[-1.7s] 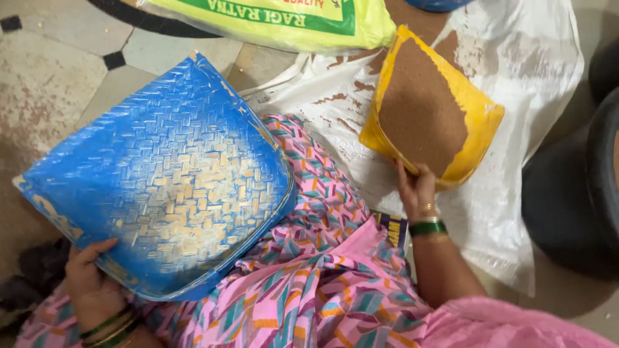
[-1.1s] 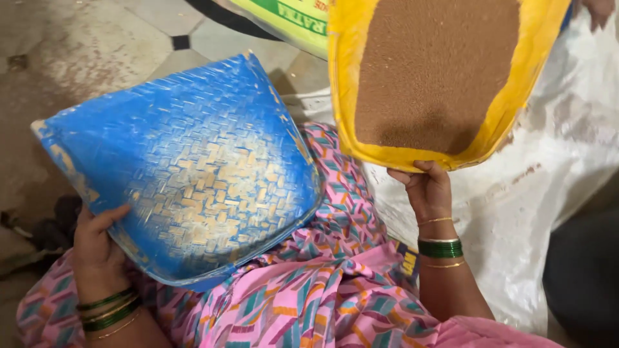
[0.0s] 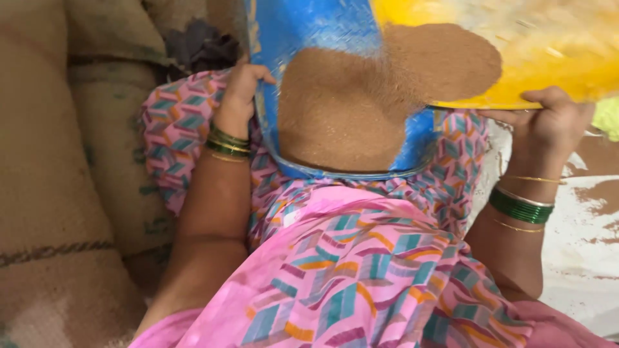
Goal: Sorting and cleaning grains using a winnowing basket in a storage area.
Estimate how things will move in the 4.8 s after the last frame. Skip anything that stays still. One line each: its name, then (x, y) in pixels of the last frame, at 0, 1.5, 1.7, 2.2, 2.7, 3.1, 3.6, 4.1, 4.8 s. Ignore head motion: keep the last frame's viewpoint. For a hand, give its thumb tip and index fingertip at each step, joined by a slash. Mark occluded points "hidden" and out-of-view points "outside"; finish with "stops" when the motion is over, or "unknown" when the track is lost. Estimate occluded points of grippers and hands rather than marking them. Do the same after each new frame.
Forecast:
blue woven winnowing basket: (334, 72) (383, 83) (343, 75) outside outside outside (350, 38) (344, 48) (347, 8)
yellow winnowing basket: (503, 34) (608, 238) stops
left hand: (269, 77)/(274, 52) (264, 48)/(288, 60) (254, 62)/(267, 57) (237, 24)/(246, 20) (239, 28)/(256, 30) outside/(274, 3) (262, 43)/(267, 49) (261, 61)/(270, 62) (269, 25)/(270, 19)
right hand: (538, 92)/(555, 53) (488, 69)/(466, 80) (420, 95)/(423, 100) (457, 59)/(475, 38) (444, 54)/(442, 44) (435, 27)/(436, 25) (421, 64)/(418, 58) (418, 74)/(416, 69) (428, 38)/(425, 33)

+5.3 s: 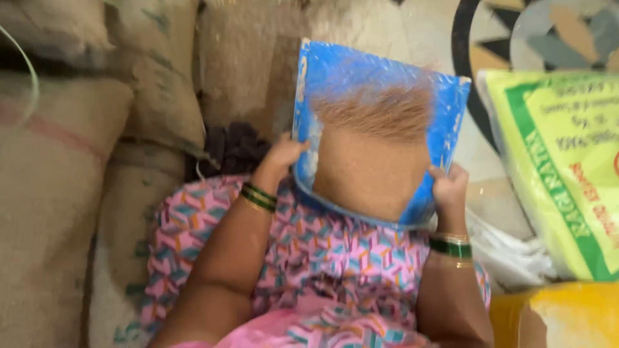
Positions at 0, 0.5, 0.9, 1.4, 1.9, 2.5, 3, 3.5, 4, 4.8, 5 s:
blue woven winnowing basket: (375, 137) (373, 139) (416, 114) (412, 103) (384, 131) (382, 134) (392, 119) (384, 122) (379, 149) (405, 114) (399, 118)
left hand: (310, 139)/(312, 135) (302, 153)/(303, 147) (314, 142)/(316, 127) (326, 121)/(329, 112) (311, 140)/(314, 132) (319, 139)/(319, 127) (320, 138)/(323, 123) (315, 133)/(319, 125) (310, 159)/(314, 150) (321, 137)/(323, 121) (320, 138)/(317, 126)
right hand: (433, 166)/(432, 157) (435, 181)/(437, 174) (472, 180)/(473, 165) (463, 159)/(462, 147) (446, 171)/(446, 162) (436, 176)/(435, 168) (452, 164)/(453, 160) (444, 155)/(444, 150) (439, 180)/(438, 174) (464, 166)/(466, 157) (450, 167)/(452, 157)

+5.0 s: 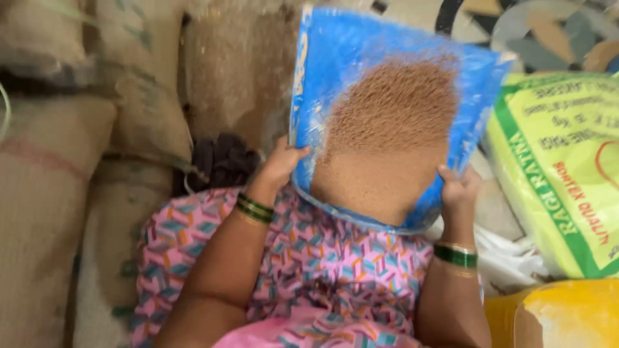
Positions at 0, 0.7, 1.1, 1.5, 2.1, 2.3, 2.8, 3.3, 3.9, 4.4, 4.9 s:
blue woven winnowing basket: (389, 121) (374, 147) (371, 138) (398, 125) (380, 121) (367, 136) (368, 144) (364, 154) (369, 142) (379, 128) (377, 132)
left hand: (311, 145)/(307, 132) (312, 150)/(318, 142) (294, 159)/(295, 145) (296, 158)/(298, 142) (312, 157)/(314, 132) (303, 155)/(309, 140) (302, 155)/(306, 143) (295, 172)/(298, 161) (300, 155)/(304, 143) (310, 145)/(314, 133) (304, 159)/(306, 146)
right hand: (442, 168)/(443, 158) (433, 176)/(432, 168) (427, 183)/(428, 176) (449, 195)/(456, 176) (432, 174)/(433, 160) (428, 167)/(428, 163) (428, 174)/(429, 170) (426, 186)/(426, 177) (428, 173)/(427, 163) (438, 158)/(439, 150) (438, 175)/(439, 162)

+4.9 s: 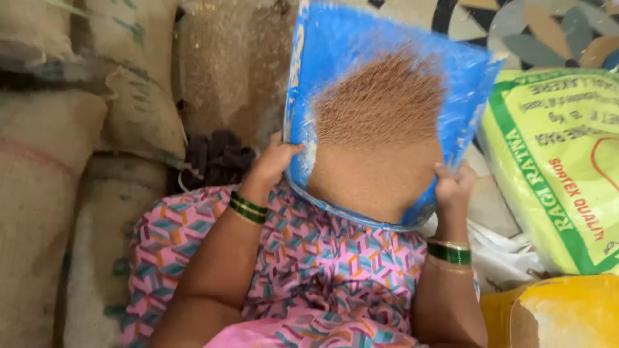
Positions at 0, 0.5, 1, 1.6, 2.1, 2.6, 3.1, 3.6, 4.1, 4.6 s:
blue woven winnowing basket: (381, 118) (380, 121) (379, 118) (384, 117) (393, 112) (391, 119) (385, 124) (386, 129) (373, 141) (391, 163)
left hand: (304, 145)/(306, 132) (296, 151)/(298, 137) (312, 143)/(315, 133) (307, 138)/(309, 125) (304, 141)/(309, 129) (300, 146)/(306, 130) (303, 143)/(310, 131) (306, 142)/(314, 131) (305, 143)/(313, 137) (307, 141)/(317, 123)
right hand: (442, 164)/(444, 151) (442, 174)/(449, 164) (440, 167)/(439, 157) (447, 161)/(449, 149) (450, 168)/(456, 158) (449, 175)/(451, 160) (450, 174)/(450, 167) (449, 178)/(449, 169) (435, 173)/(432, 167) (459, 210)/(460, 197)

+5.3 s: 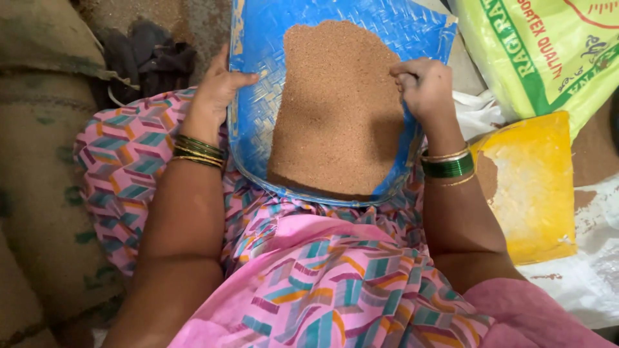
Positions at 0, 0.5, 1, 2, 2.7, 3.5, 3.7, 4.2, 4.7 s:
left hand: (257, 76)/(251, 42) (257, 78)/(248, 40) (261, 76)/(245, 37) (261, 70)/(264, 65) (263, 68)/(263, 62) (260, 68)/(255, 46) (263, 69)/(257, 42) (259, 71)/(243, 30) (259, 75)/(248, 37)
right hand: (405, 73)/(396, 71) (402, 7)/outside (289, 108)/(285, 98) (321, 75)/(317, 55) (311, 83)/(299, 48) (286, 141)/(281, 135) (295, 97)/(288, 92) (284, 179)/(274, 166) (370, 186)/(355, 189)

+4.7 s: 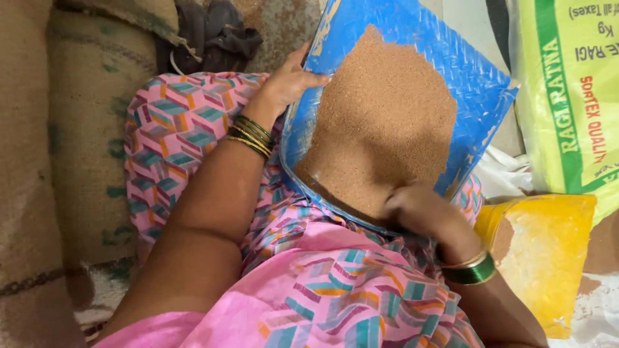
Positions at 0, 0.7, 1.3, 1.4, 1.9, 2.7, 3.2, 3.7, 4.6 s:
left hand: (327, 79)/(326, 41) (329, 82)/(325, 45) (325, 84)/(322, 45) (327, 84)/(321, 46) (328, 79)/(325, 44) (333, 56)/(318, 39) (336, 69)/(320, 42) stops
right hand: (401, 214)/(385, 213) (349, 97)/(349, 95) (363, 92)/(366, 86) (366, 85)/(367, 82) (434, 140)/(432, 140) (351, 217)/(339, 203) (335, 121)/(334, 115) (333, 116)/(328, 110) (321, 115)/(321, 110)

